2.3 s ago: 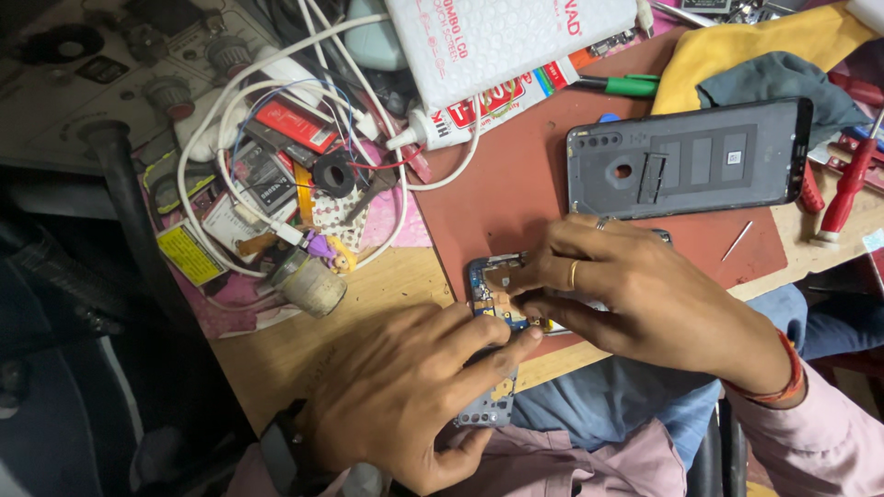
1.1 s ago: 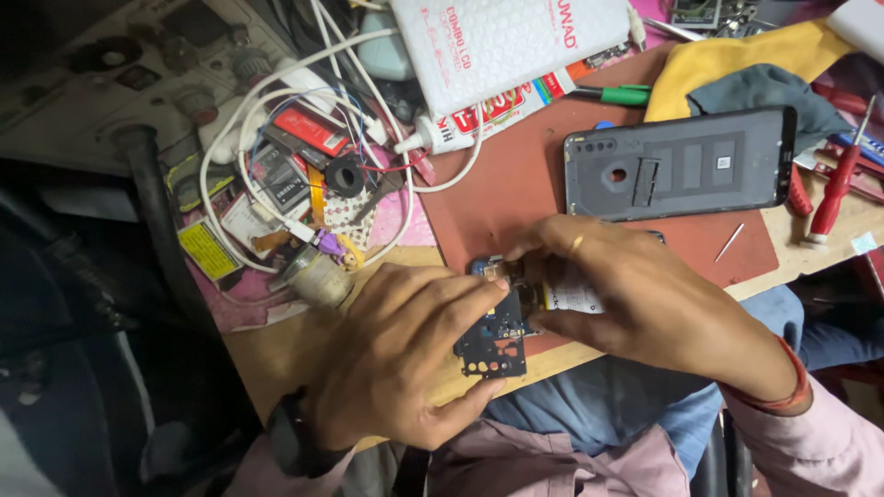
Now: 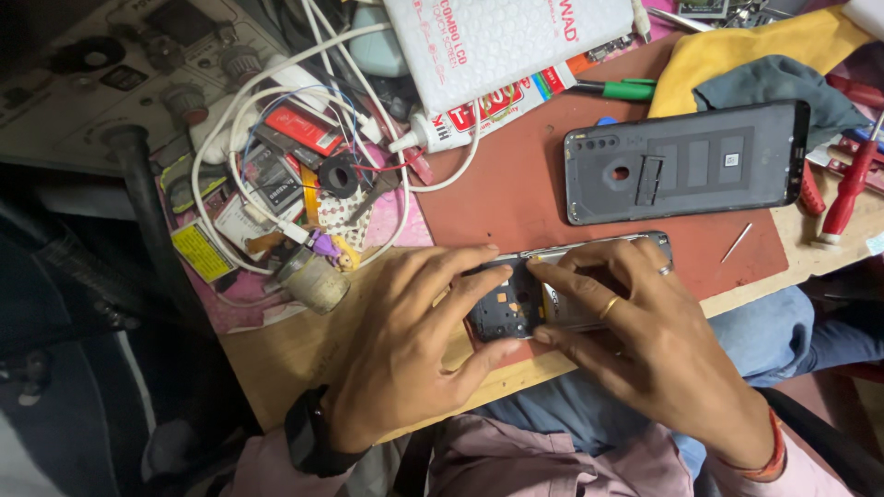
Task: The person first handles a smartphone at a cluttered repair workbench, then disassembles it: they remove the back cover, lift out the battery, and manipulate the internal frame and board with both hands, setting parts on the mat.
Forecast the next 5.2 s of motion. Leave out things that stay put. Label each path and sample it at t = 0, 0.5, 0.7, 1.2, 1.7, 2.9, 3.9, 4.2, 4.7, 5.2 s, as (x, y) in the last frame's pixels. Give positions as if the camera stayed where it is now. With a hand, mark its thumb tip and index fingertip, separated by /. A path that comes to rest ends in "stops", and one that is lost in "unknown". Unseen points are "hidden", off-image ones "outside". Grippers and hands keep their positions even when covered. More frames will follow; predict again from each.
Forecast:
black plastic motherboard cover: (504, 300) (506, 299) (506, 299) (505, 300) (505, 300) (486, 290) (445, 250) stops
left hand: (511, 346)/(504, 268) (506, 346)/(506, 268) (510, 343)/(517, 268) (507, 346)/(512, 269) (518, 348)/(514, 262) (494, 328)/(460, 229) (495, 308)/(475, 255) (516, 352)/(521, 317) (514, 346)/(525, 319) (510, 357)/(521, 325)
right hand: (548, 343)/(536, 264) (544, 347)/(529, 260) (553, 345)/(543, 265) (560, 366)/(539, 329) (567, 357)/(565, 316) (539, 373)/(530, 319) (547, 369)/(540, 321) (591, 342)/(602, 289) stops

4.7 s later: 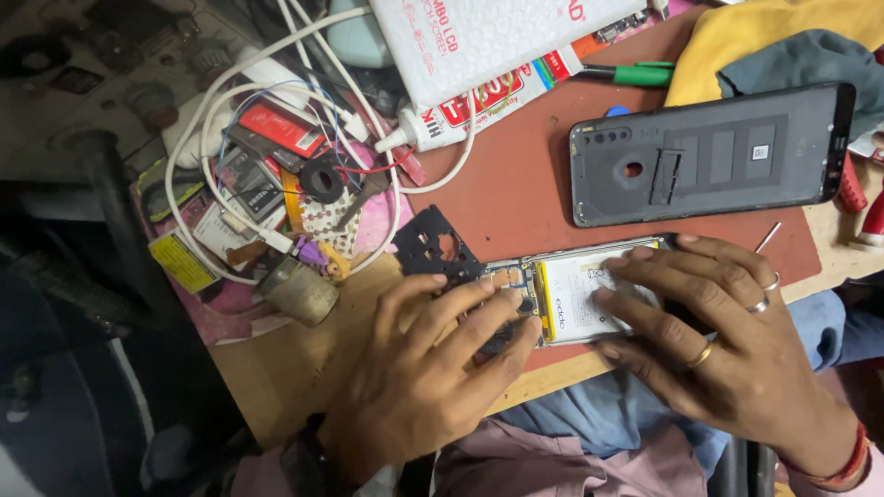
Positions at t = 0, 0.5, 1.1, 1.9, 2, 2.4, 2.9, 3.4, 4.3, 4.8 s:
opened smartphone with white battery: (576, 294) (575, 294) (580, 294) (625, 227) (606, 224) (594, 219) (590, 235) (582, 240) (588, 243) (591, 246)
left hand: (517, 354)/(529, 326) (513, 365)/(525, 331) (513, 351)/(512, 266) (592, 320)/(555, 184) (598, 272)/(604, 208) (577, 266)/(594, 210) (548, 259)/(583, 212) (539, 259)/(536, 197) (542, 261)/(540, 205) (541, 263)/(538, 206)
right hand: (603, 350)/(606, 293) (604, 353)/(606, 296) (586, 348)/(549, 238) (625, 247)/(655, 175) (610, 247)/(644, 178) (607, 231)/(629, 165) (638, 213)/(645, 176) (631, 219)/(645, 196) (573, 252)/(628, 191) (571, 258)/(640, 197)

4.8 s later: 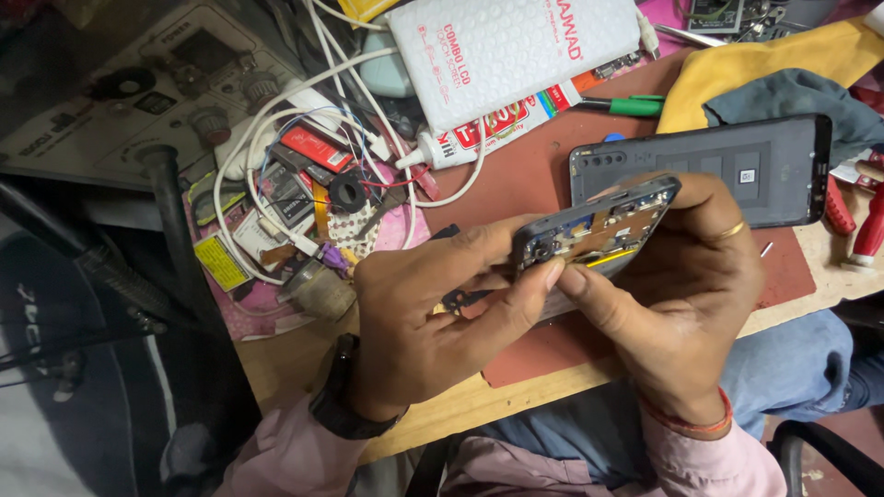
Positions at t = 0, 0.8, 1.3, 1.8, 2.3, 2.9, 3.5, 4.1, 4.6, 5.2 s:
opened smartphone with white battery: (587, 255) (596, 257) (584, 252) (591, 256) (609, 259) (606, 256) (607, 254) (609, 258) (606, 255) (587, 235)
left hand: (540, 268)/(538, 217) (546, 280)/(548, 225) (548, 277)/(534, 218) (551, 277)/(543, 216) (558, 290)/(567, 218) (560, 296)/(557, 240) (553, 293)/(540, 218) (551, 294)/(559, 220) (561, 285)/(551, 233) (548, 269)/(549, 207)
right hand: (570, 268)/(633, 213) (580, 269)/(645, 178) (569, 272)/(627, 178) (570, 277)/(625, 220) (584, 280)/(633, 213) (576, 278)/(620, 242) (587, 268)/(624, 222) (598, 274)/(630, 232) (589, 265)/(620, 233) (582, 253)/(607, 202)

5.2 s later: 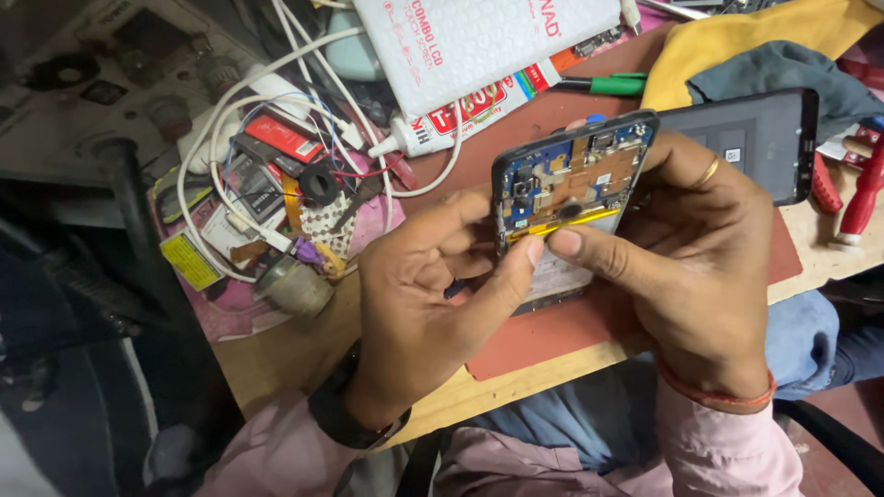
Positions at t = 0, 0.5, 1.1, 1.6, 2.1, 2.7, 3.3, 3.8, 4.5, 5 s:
opened smartphone with white battery: (569, 221) (573, 219) (556, 220) (551, 218) (552, 220) (533, 214) (597, 280) (587, 292) (579, 299) (579, 298)
left hand: (530, 257)/(530, 193) (529, 260)/(529, 201) (529, 215)/(522, 201) (525, 213)/(522, 191) (524, 216)/(520, 205) (506, 199)/(508, 190) (545, 311)/(556, 254) (530, 319)/(534, 284) (527, 324)/(527, 291) (524, 323)/(526, 287)
right hand: (565, 239)/(589, 186) (610, 189)/(617, 158) (586, 180)/(597, 166) (542, 224)/(590, 149) (537, 224)/(571, 157) (540, 238)/(566, 151) (624, 296)/(583, 220) (605, 300)/(623, 239) (606, 297)/(637, 255) (608, 295)/(634, 257)

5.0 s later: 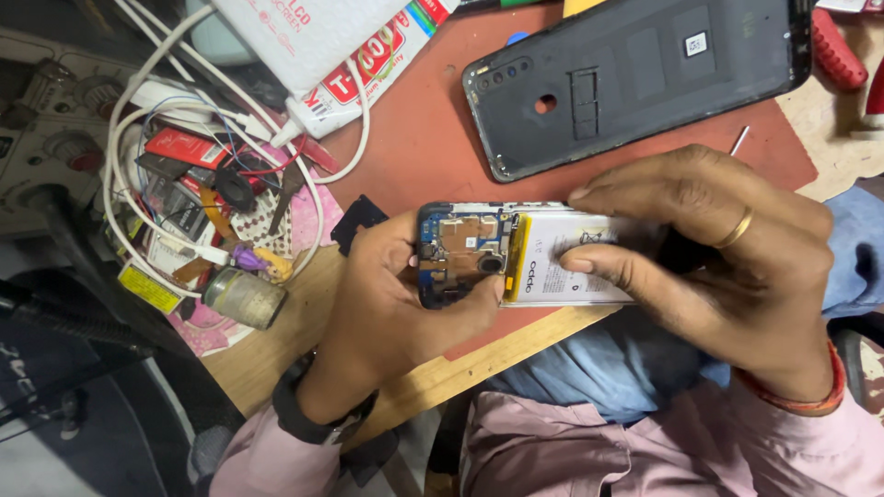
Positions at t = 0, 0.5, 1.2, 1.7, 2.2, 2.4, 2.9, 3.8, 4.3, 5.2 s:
opened smartphone with white battery: (548, 255) (545, 255) (559, 249) (571, 261) (576, 272) (575, 271) (575, 272) (570, 275) (567, 350) (557, 339)
left hand: (498, 290)/(496, 251) (499, 286)/(499, 243) (504, 279)/(495, 251) (508, 287)/(514, 263) (513, 297)/(511, 270) (512, 298)/(511, 267) (513, 301)/(511, 269) (542, 319)/(546, 241) (567, 381)/(597, 260) (554, 386)/(571, 267)
right hand: (575, 248)/(595, 199) (575, 250)/(588, 196) (561, 306)/(558, 280) (523, 354)/(521, 302) (529, 348)/(541, 309) (525, 344)/(539, 307) (515, 328)/(542, 302) (613, 321)/(635, 266) (601, 313)/(637, 160) (589, 318)/(613, 222)

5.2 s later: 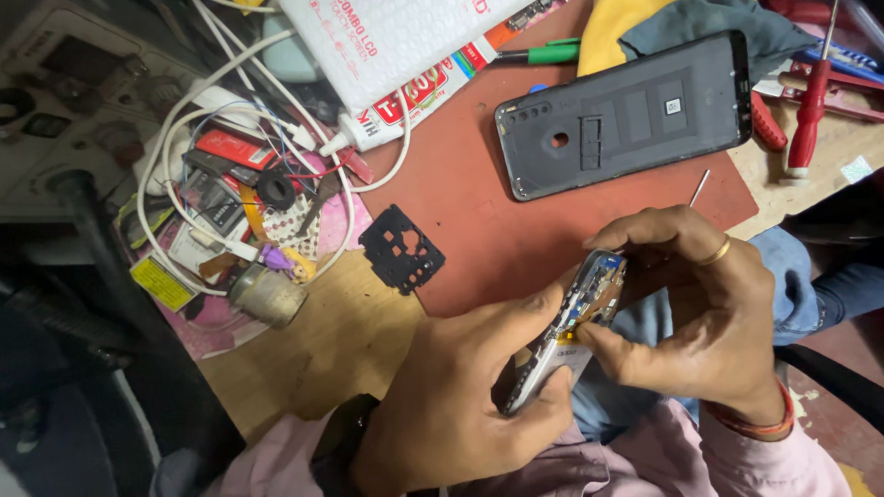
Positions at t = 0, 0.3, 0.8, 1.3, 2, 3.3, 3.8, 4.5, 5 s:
opened smartphone with white battery: (561, 340) (559, 338) (561, 335) (562, 337) (568, 333) (530, 241) (558, 284) (546, 278) (542, 275)
black plastic motherboard cover: (401, 250) (401, 250) (401, 250) (401, 250) (401, 250) (401, 250) (407, 251) (374, 243) (471, 307)
left hand: (561, 379)/(578, 273) (558, 380)/(572, 274) (560, 376)/(576, 269) (558, 375)/(578, 274) (565, 373)/(574, 280) (542, 297)/(489, 206) (428, 293)/(389, 201) (406, 272)/(350, 171) (478, 356)/(470, 268)
right hand: (585, 325)/(606, 241) (580, 325)/(604, 245) (578, 323)/(607, 245) (577, 322)/(601, 245) (593, 327)/(594, 246) (619, 284)/(605, 217) (603, 259)/(566, 226) (603, 329)/(541, 222) (601, 318)/(542, 230)

